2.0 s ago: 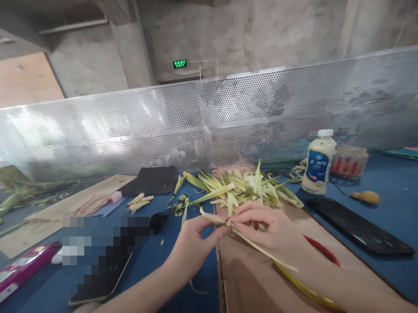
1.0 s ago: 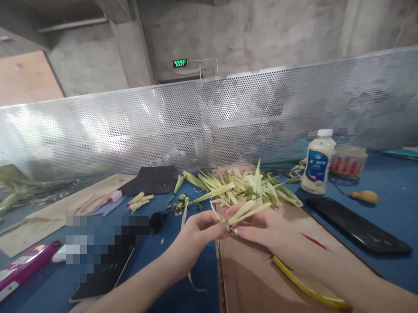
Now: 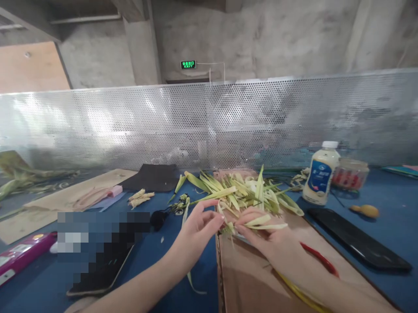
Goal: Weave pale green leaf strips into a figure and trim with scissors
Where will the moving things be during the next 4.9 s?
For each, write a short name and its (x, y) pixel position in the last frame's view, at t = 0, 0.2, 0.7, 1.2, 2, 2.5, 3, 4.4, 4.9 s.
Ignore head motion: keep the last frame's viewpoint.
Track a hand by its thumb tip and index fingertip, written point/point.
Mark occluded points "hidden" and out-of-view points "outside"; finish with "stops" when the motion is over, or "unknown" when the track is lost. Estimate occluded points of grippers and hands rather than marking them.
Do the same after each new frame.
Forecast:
pale green woven leaf figure: (231, 227) (232, 227) (229, 229) (229, 229) (225, 231) (225, 235) (159, 171) (133, 205) (114, 199)
piece of black string: hidden hidden hidden hidden hidden hidden (163, 196) (127, 227) (114, 213)
left hand: (223, 214)/(220, 203) (227, 222)/(225, 204) (231, 235)/(230, 226) (223, 216)/(220, 204) (226, 228)/(224, 237) (232, 244)/(231, 247) (157, 170)/(158, 172) (136, 209)/(137, 207) (118, 201)/(118, 203)
right hand: (239, 226)/(238, 232) (239, 226)/(237, 231) (237, 228)/(236, 233) (237, 228)/(235, 234) (242, 219)/(247, 195) (239, 239)/(235, 247) (173, 208)/(171, 205) unknown

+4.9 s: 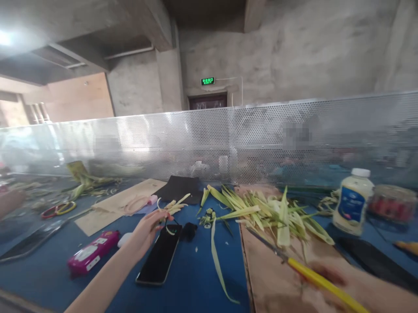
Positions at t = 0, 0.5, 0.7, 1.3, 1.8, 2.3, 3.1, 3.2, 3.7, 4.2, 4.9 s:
pale green woven leaf figure: (166, 211) (169, 212) (171, 213) (173, 209) (177, 208) (178, 209) (181, 211) (180, 212) (178, 214) (193, 200) (264, 230)
scissors with red and yellow handles: hidden (211, 249) (204, 243) (199, 234) (199, 231) (199, 232) (203, 233) (202, 234) (211, 227) (258, 249) (274, 257)
piece of black string: (167, 223) (166, 226) (168, 226) (172, 223) (176, 222) (177, 222) hidden hidden hidden (188, 216) hidden
left hand: (168, 213)/(169, 215) (171, 214)/(168, 214) (172, 214)/(169, 213) (173, 212)/(173, 214) (176, 211)/(178, 212) (178, 211)/(178, 214) (180, 212)/(180, 216) (181, 213)/(180, 217) (179, 214)/(180, 218) (193, 202)/(194, 203) (265, 229)/(266, 236)

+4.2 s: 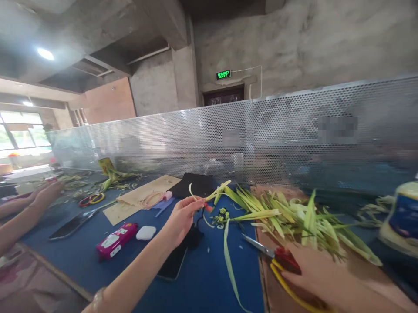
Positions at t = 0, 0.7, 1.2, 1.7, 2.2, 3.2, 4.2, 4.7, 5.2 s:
pale green woven leaf figure: (204, 201) (285, 241) (277, 239) (296, 262) (294, 259) (293, 260) (297, 266) (300, 274) (302, 276)
scissors with red and yellow handles: (278, 259) (298, 275) stops
piece of black string: (199, 217) hidden hidden hidden hidden hidden (299, 277) (302, 289) (303, 294)
left hand: (204, 202)/(206, 204) (287, 240)/(287, 249) (275, 240)/(277, 244) (291, 262)/(297, 267) (287, 256)/(291, 264) (294, 260)/(298, 265) (298, 267)/(296, 271) (302, 276)/(305, 282) (303, 280)/(304, 285)
right hand: (283, 267)/(292, 266) (282, 257)/(283, 258) (334, 239)/(325, 244) (305, 266)/(305, 284) (307, 272)/(306, 285) (310, 278)/(298, 272) (302, 264)/(293, 263) (307, 275)/(297, 271) (311, 273)/(300, 267)

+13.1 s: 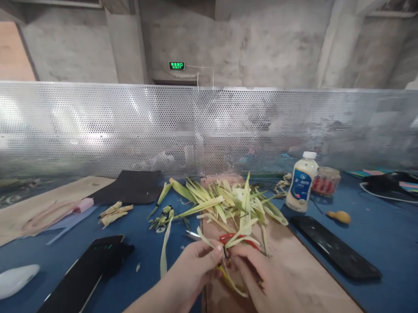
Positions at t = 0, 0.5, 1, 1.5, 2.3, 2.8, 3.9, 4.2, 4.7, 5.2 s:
pale green woven leaf figure: (225, 248) (224, 248) (230, 254) (231, 257) (224, 249) (222, 246) (230, 253) (230, 253) (227, 250) (226, 250)
piece of black string: (226, 253) (226, 253) hidden hidden (226, 254) (227, 261) (229, 260) (228, 259) (227, 256) (230, 271)
left hand: (225, 248)/(231, 258) (228, 248)/(223, 253) (230, 257)/(227, 259) (233, 264)/(227, 258) (226, 246)/(227, 254) (224, 242)/(223, 249) (228, 250)/(223, 255) (231, 251)/(224, 255) (228, 248)/(222, 253) (227, 247)/(222, 252)
right hand: (238, 260)/(230, 261) (240, 262)/(231, 268) (244, 270)/(234, 276) (241, 268)/(234, 280) (238, 261)/(227, 262) (242, 253)/(234, 258) (233, 269)/(236, 282) (228, 264)/(230, 268) (236, 262)/(233, 265) (237, 255)/(231, 257)

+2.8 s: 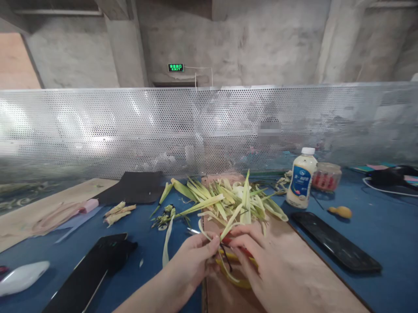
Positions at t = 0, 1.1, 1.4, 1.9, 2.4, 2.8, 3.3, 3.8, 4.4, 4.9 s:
pale green woven leaf figure: (220, 241) (228, 247) (228, 247) (226, 244) (225, 245) (229, 254) (226, 246) (222, 250) (215, 240) (217, 236)
piece of black string: (225, 255) (227, 254) (227, 252) (226, 250) (229, 264) (235, 262) (232, 260) (213, 267) (212, 244) (217, 239)
left hand: (223, 236)/(222, 243) (226, 244)/(222, 250) (228, 245)/(223, 249) (226, 242)/(221, 247) (224, 241)/(221, 247) (230, 251)/(224, 254) (224, 246)/(220, 249) (222, 243)/(222, 250) (215, 234)/(216, 238) (213, 232)/(217, 233)
right hand: (240, 247)/(232, 252) (231, 262)/(234, 274) (226, 258)/(228, 261) (234, 255)/(231, 259) (235, 248)/(229, 251) (238, 249)/(228, 248) (235, 247)/(233, 248) (238, 259)/(226, 254) (229, 258)/(213, 254) (232, 256)/(222, 249)

